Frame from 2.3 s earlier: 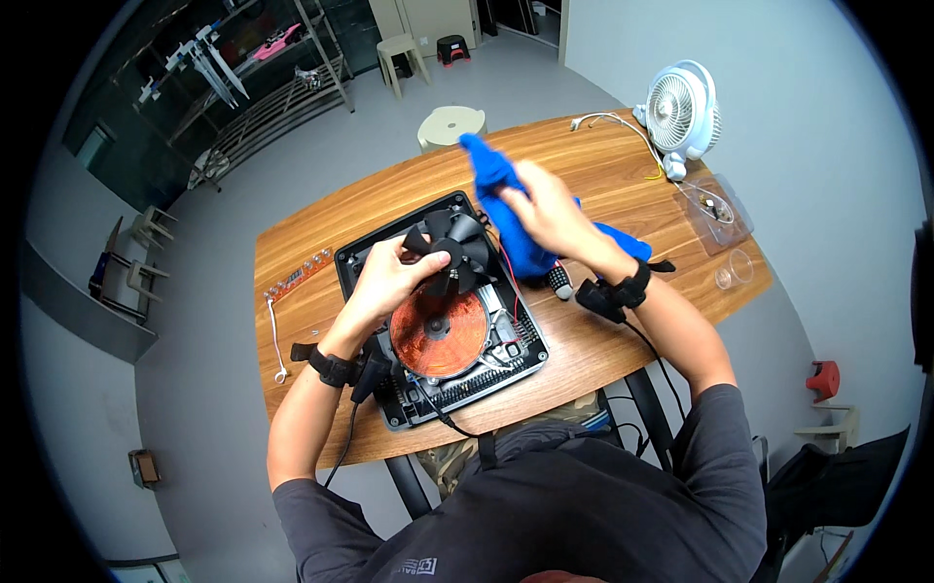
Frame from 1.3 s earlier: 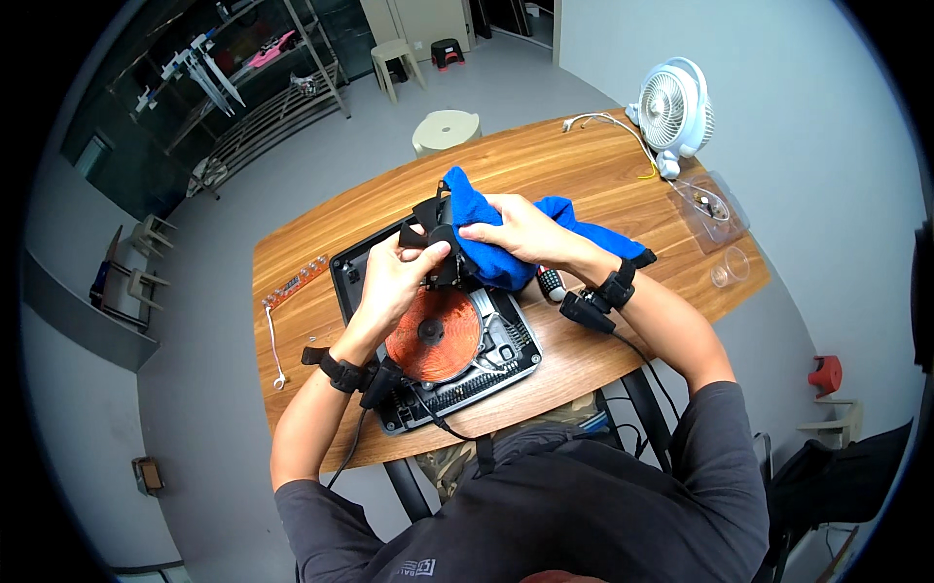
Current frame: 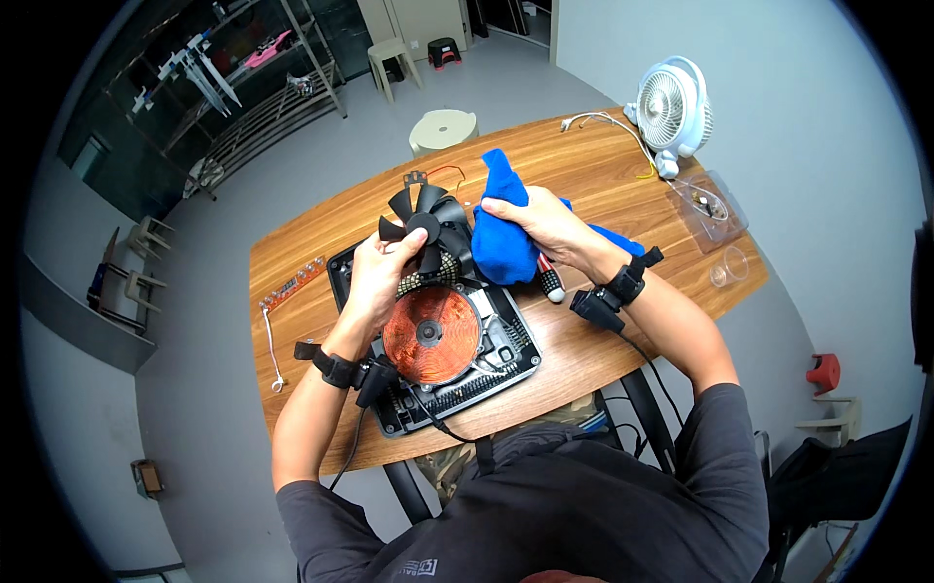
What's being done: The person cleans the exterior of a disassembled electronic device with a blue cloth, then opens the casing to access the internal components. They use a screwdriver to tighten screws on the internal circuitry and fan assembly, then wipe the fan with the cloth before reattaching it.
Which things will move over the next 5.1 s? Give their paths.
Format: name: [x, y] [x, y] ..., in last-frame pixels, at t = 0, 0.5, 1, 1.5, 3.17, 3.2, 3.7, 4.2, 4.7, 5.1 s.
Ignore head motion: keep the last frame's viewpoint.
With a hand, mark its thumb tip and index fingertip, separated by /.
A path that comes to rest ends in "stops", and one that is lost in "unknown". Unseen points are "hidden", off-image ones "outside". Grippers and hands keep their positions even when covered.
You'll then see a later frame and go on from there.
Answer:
black cooling fan with bracket and wire: [426, 229] [434, 226] [438, 232] [414, 224] [401, 234] [402, 234] [410, 228] [388, 236] [395, 230] [395, 231]
blue cloth: [505, 233] [498, 241] [489, 226] [497, 219] [581, 225] [581, 225] [579, 211] stops
left hand: [425, 231]/[422, 229] [436, 230]/[430, 229] [439, 241]/[431, 231] [416, 233]/[406, 232] [394, 252]/[390, 228] [394, 252]/[390, 228] [387, 253]/[386, 229] [388, 267]/[373, 220] [378, 251]/[386, 188] [366, 249]/[368, 207]
right hand: [484, 200]/[478, 210] [468, 235]/[453, 227] [467, 221]/[450, 215] [478, 218]/[467, 216] [586, 205]/[582, 178] [581, 202]/[578, 174] [435, 238]/[419, 211] [416, 232]/[399, 217] [414, 238]/[391, 221] [410, 237]/[374, 216]

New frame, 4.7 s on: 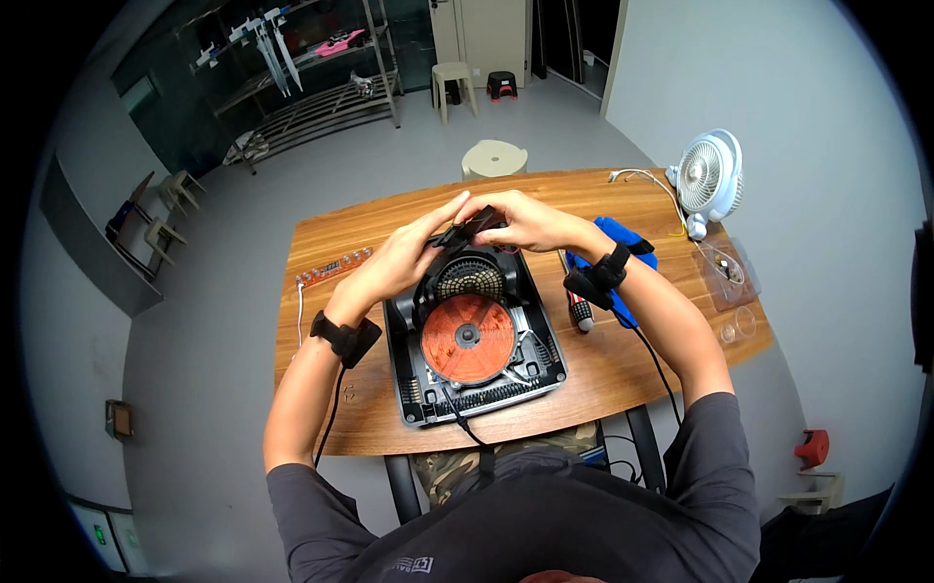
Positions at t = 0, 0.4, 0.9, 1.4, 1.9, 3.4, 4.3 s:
black cooling fan with bracket and wire: [464, 233] [464, 234] [421, 225] [457, 249] [467, 270] [472, 279] [469, 278]
left hand: [444, 249]/[467, 195] [432, 245]/[443, 207] [390, 238]/[391, 210] [434, 263]/[429, 242] [443, 288]/[437, 267] [433, 298]/[439, 269] [407, 309]/[405, 305]
right hand: [479, 245]/[460, 226] [477, 242]/[450, 216] [474, 243]/[441, 208] [485, 255]/[472, 237] [496, 276]/[483, 258] [501, 282]/[491, 269] [502, 281]/[491, 269]

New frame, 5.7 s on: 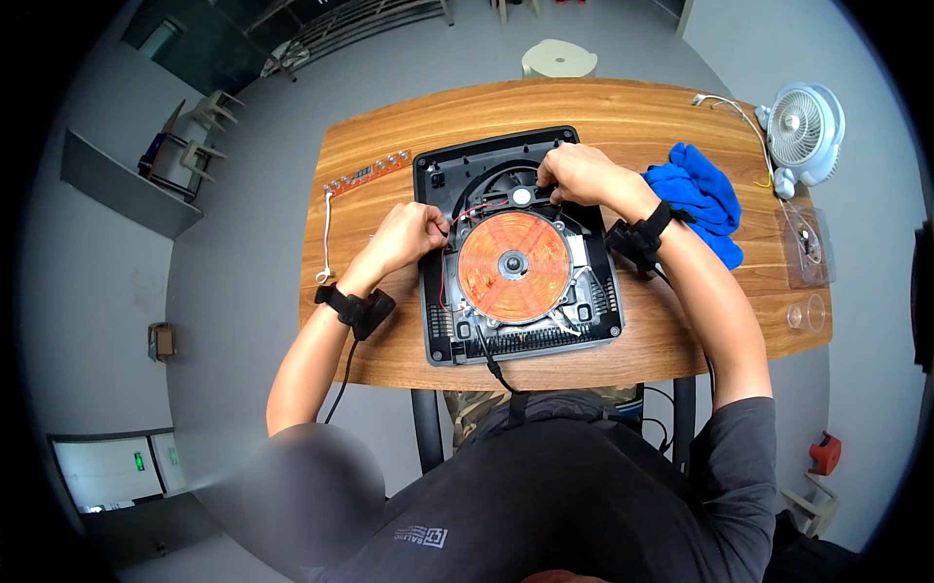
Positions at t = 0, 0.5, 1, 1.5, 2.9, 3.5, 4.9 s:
left hand: [441, 239]/[439, 232] [439, 237]/[440, 228] [442, 236]/[440, 231] [443, 236]/[440, 230] [455, 297]/[450, 297] stops

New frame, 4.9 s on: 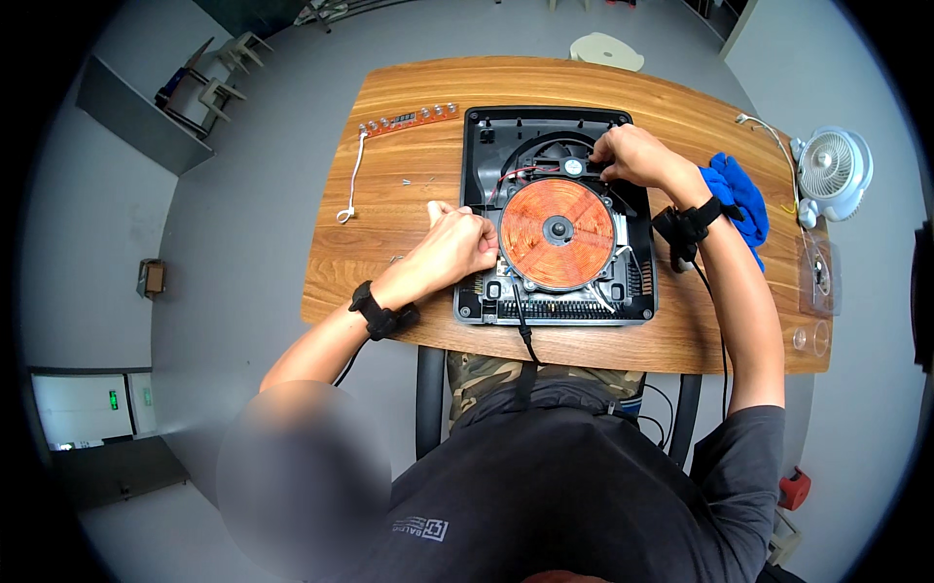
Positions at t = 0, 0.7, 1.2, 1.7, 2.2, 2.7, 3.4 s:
left hand: [491, 253]/[484, 251] [492, 255]/[483, 252] [495, 253]/[482, 252] [493, 252]/[482, 251] [490, 188]/[490, 175] [502, 180]/[501, 174] [488, 256]/[480, 252]

